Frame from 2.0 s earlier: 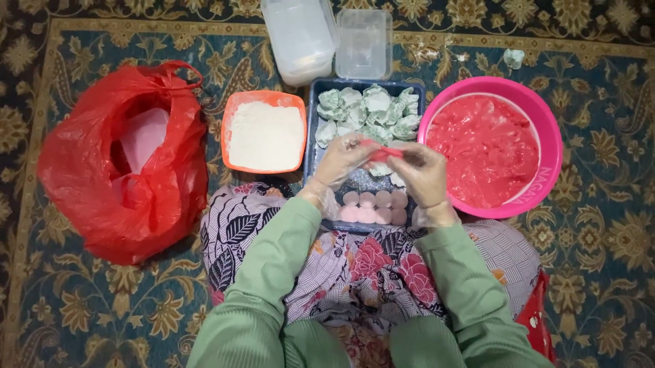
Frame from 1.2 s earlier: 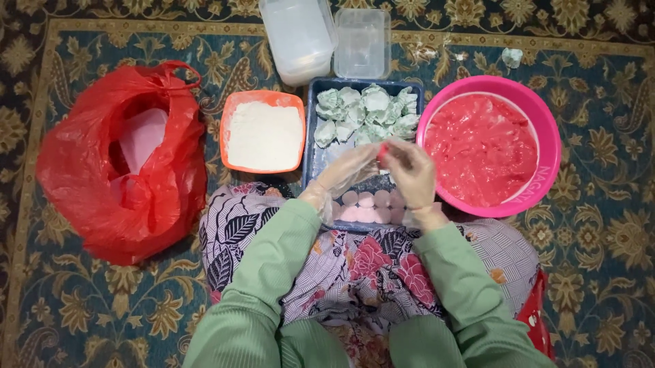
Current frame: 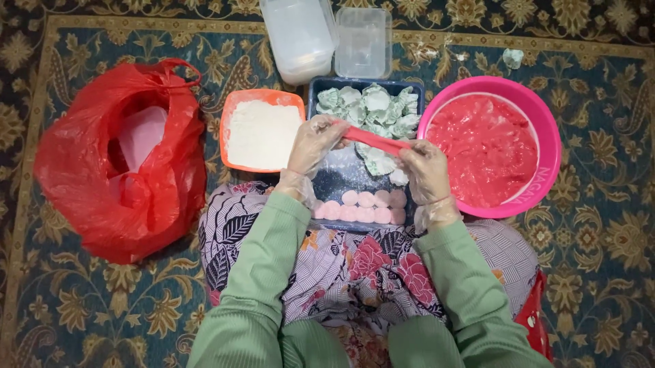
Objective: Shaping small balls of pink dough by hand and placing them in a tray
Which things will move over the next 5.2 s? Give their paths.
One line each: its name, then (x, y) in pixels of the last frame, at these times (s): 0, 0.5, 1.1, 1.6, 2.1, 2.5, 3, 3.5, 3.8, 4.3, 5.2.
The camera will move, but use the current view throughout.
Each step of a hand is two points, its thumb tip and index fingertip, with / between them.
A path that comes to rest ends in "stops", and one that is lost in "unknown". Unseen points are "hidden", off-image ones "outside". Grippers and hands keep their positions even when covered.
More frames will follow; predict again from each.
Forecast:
small piece of pink dough: (375, 141) (376, 151) (376, 156) (381, 141) (385, 155) (380, 159) (371, 147) (385, 154) (380, 155) (376, 154) (391, 147)
left hand: (347, 122)/(346, 123) (388, 160)/(384, 153) (389, 155)/(383, 154) (358, 129)/(357, 129) (386, 153)/(391, 154) (384, 157)/(383, 155) (359, 129)/(356, 124) (384, 157)/(389, 145) (379, 146)/(381, 148) (379, 145)/(376, 141) (387, 165)/(394, 141)
right hand: (398, 149)/(404, 142) (379, 163)/(380, 147) (373, 165)/(378, 152) (400, 152)/(409, 136) (374, 164)/(388, 141) (368, 171)/(376, 153) (380, 158)/(390, 149) (385, 157)/(394, 139) (366, 170)/(387, 133) (377, 165)/(386, 155) (379, 162)/(391, 141)

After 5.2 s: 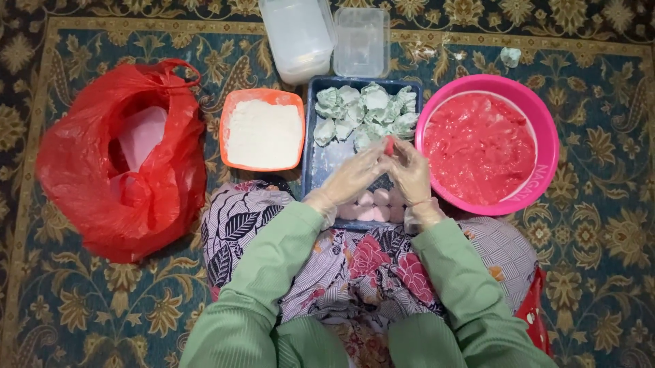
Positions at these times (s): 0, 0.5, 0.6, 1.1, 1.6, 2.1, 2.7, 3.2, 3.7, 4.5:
small piece of pink dough: (390, 146) (389, 146) (380, 151) (374, 150) (380, 153) (376, 150) (371, 161) (386, 151) (383, 158) (371, 163)
left hand: (386, 164)/(392, 141) (367, 140)/(363, 127) (381, 151)/(377, 139) (375, 148)/(371, 142) (376, 153)/(376, 144) (381, 165)/(384, 144) (375, 154)/(370, 160) (369, 147)/(386, 149) (379, 152)/(375, 153) (378, 148)/(374, 152)
right hand: (378, 161)/(390, 140) (394, 148)/(396, 134) (381, 155)/(383, 141) (397, 144)/(393, 130) (377, 151)/(388, 145) (380, 157)/(386, 145) (363, 171)/(368, 152) (367, 163)/(385, 130) (388, 147)/(395, 130) (370, 160)/(375, 156)

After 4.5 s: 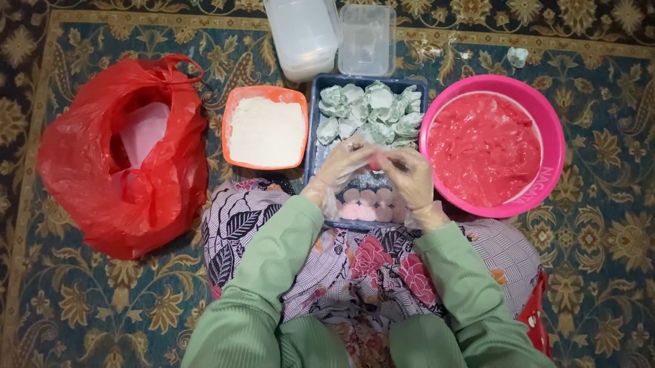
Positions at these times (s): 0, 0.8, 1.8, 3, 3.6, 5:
small piece of pink dough: (375, 162) (389, 154) (386, 155) (390, 152) (402, 151) (289, 124)
left hand: (381, 147)/(377, 151) (370, 141)/(375, 146) (379, 143)/(378, 145) (387, 155)/(378, 129) (380, 143)/(384, 129) (301, 131)/(289, 112)
right hand: (373, 159)/(378, 154) (397, 146)/(394, 139) (390, 148)/(389, 144) (396, 152)/(399, 137) (413, 143)/(408, 138) (408, 156)/(440, 127)

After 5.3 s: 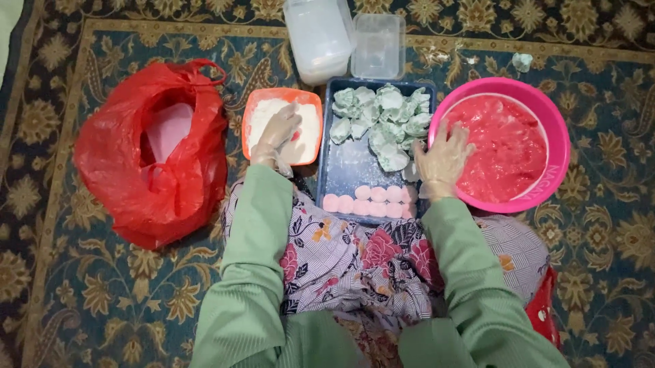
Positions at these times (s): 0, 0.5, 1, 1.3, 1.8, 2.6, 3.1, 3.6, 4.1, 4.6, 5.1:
small piece of pink dough: (295, 135) (290, 125) (309, 128) (309, 144) hidden hidden hidden (297, 145) (296, 130) (295, 117) hidden
left hand: (301, 116)/(292, 103) (291, 145)/(285, 124) (307, 133)/(305, 117) (310, 142)/(315, 141) (278, 121)/(277, 109) (296, 127)/(295, 135) (288, 102)/(279, 102) (290, 107)/(282, 116) (297, 129)/(291, 131) (293, 111)/(296, 121) (292, 102)/(287, 112)

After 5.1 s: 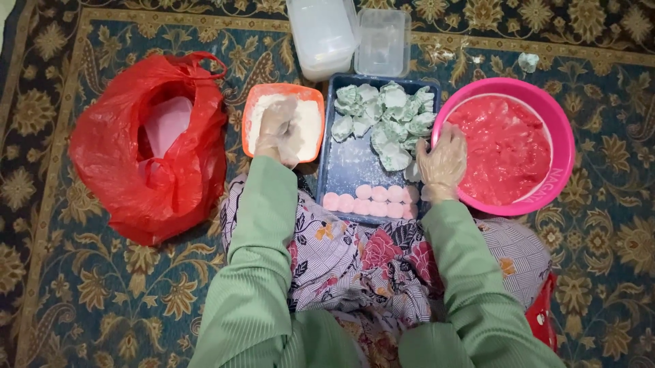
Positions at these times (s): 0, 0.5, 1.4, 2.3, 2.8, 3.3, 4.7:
small piece of pink dough: hidden hidden (288, 114) (354, 138) (372, 155) hidden hidden
left hand: (294, 99)/(289, 109) (274, 89)/(284, 114) (288, 93)/(284, 108) (353, 114)/(361, 122) (371, 136)/(390, 132) (385, 146)/(398, 135) (377, 135)/(403, 125)
right hand: (422, 143)/(446, 124) (422, 143)/(446, 123) (424, 143)/(447, 124) (441, 131)/(459, 113) (367, 163)/(377, 133) (387, 148)/(393, 122) (370, 156)/(378, 129)

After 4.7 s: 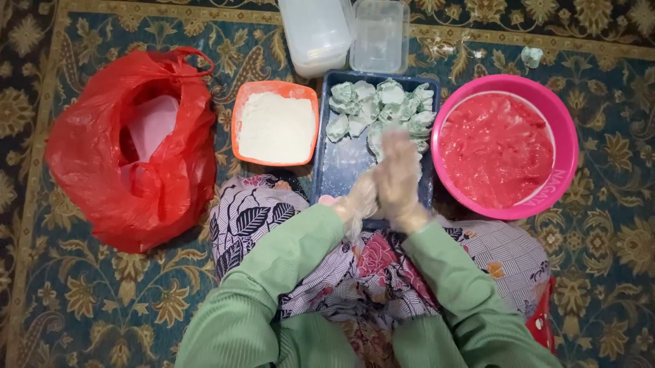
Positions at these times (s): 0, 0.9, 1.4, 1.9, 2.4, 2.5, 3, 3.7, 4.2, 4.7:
left hand: (378, 144)/(406, 133) (385, 161)/(407, 150) (371, 132)/(397, 124) (368, 140)/(387, 118) (379, 175)/(384, 147) (392, 170)/(395, 146) (410, 161)/(412, 138) (402, 155)/(402, 119) (423, 179)/(425, 140) (443, 203)/(451, 164)
right hand: (370, 166)/(379, 137) (390, 148)/(403, 117) (341, 197)/(344, 163) (365, 161)/(369, 131) (387, 150)/(394, 126) (396, 148)/(400, 126) (434, 144)/(406, 123) (421, 148)/(409, 137) (400, 178)/(387, 156) (449, 150)/(436, 123)

